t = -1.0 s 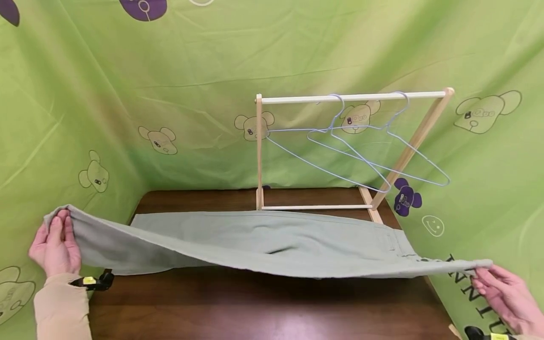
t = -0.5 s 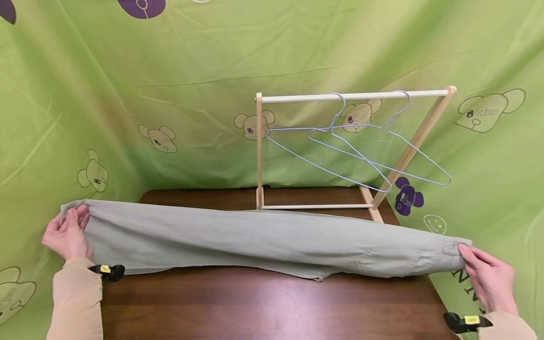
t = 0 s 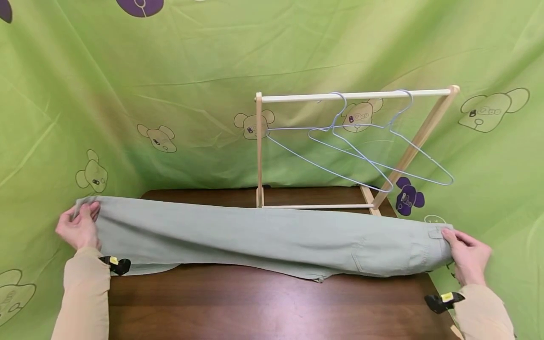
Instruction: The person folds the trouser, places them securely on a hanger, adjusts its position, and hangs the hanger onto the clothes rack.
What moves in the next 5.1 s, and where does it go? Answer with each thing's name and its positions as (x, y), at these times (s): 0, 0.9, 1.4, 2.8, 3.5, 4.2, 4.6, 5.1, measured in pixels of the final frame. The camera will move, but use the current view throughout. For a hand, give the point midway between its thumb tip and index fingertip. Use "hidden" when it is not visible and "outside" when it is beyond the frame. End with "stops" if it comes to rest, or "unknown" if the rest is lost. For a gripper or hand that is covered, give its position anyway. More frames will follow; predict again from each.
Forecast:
left hand: (100, 202) (113, 200) (136, 203) (239, 256) (241, 251) (248, 218) (251, 222) (252, 222)
right hand: (459, 229) (446, 217) (431, 226) (353, 257) (348, 251) (334, 223) stops

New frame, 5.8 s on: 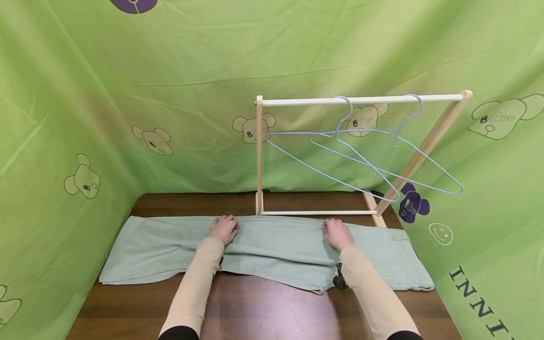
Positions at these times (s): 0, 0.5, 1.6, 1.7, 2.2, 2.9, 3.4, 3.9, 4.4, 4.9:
pale green trousers: (272, 247) (272, 245) (273, 247) (272, 247) (274, 260) (273, 273) stops
left hand: (253, 231) (249, 215) (204, 271) (201, 271) (189, 270) (201, 242) (236, 243) (234, 239) (233, 235) (229, 242)
right hand: (339, 229) (344, 222) (432, 273) (430, 277) (441, 275) (395, 255) (353, 243) (358, 242) (358, 238) (367, 259)

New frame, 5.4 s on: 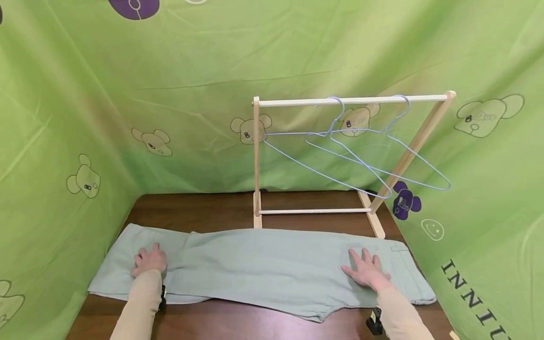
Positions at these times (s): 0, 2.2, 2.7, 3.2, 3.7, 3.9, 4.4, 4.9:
right hand: (360, 257) (367, 258) (367, 257) (366, 258) (367, 258) (362, 257) (342, 260) (341, 260)

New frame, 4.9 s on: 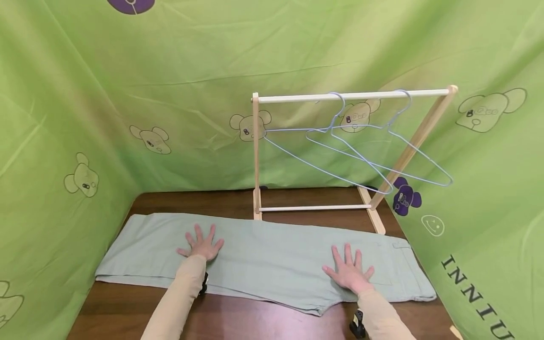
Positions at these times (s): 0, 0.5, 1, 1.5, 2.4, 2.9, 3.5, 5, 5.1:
left hand: (233, 232) (289, 272) (301, 290) (302, 294) (330, 317) (334, 303) (332, 314) (241, 255) (239, 263)
right hand: (342, 257) (327, 297) (330, 304) (338, 295) (361, 273) (361, 272) (361, 272) (393, 262) (412, 264)

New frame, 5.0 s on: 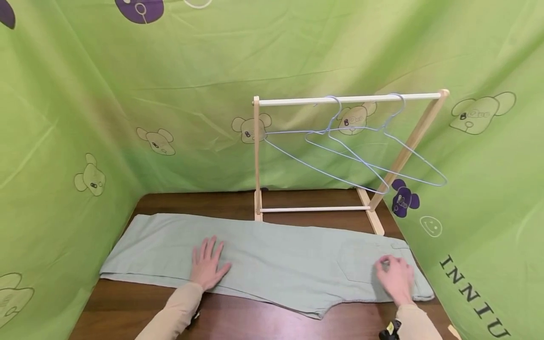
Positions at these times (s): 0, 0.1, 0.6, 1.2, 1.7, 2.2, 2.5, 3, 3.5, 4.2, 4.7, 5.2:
pale green trousers: (271, 263) (271, 263) (271, 263) (272, 262) (272, 262) (272, 264) (273, 265) (283, 267) stops
left hand: (242, 254) (240, 262) (225, 280) (227, 279) (216, 276) (217, 281) (216, 279) (217, 279) (215, 277) (188, 253) (163, 257) (149, 264)
right hand: (391, 262) (410, 263) (429, 275) (429, 273) (428, 273) (428, 271) (427, 262) (452, 278) unknown

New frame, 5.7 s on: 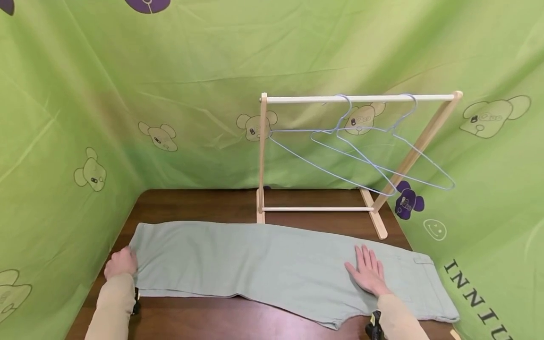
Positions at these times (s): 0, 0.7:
left hand: (144, 252) (138, 264)

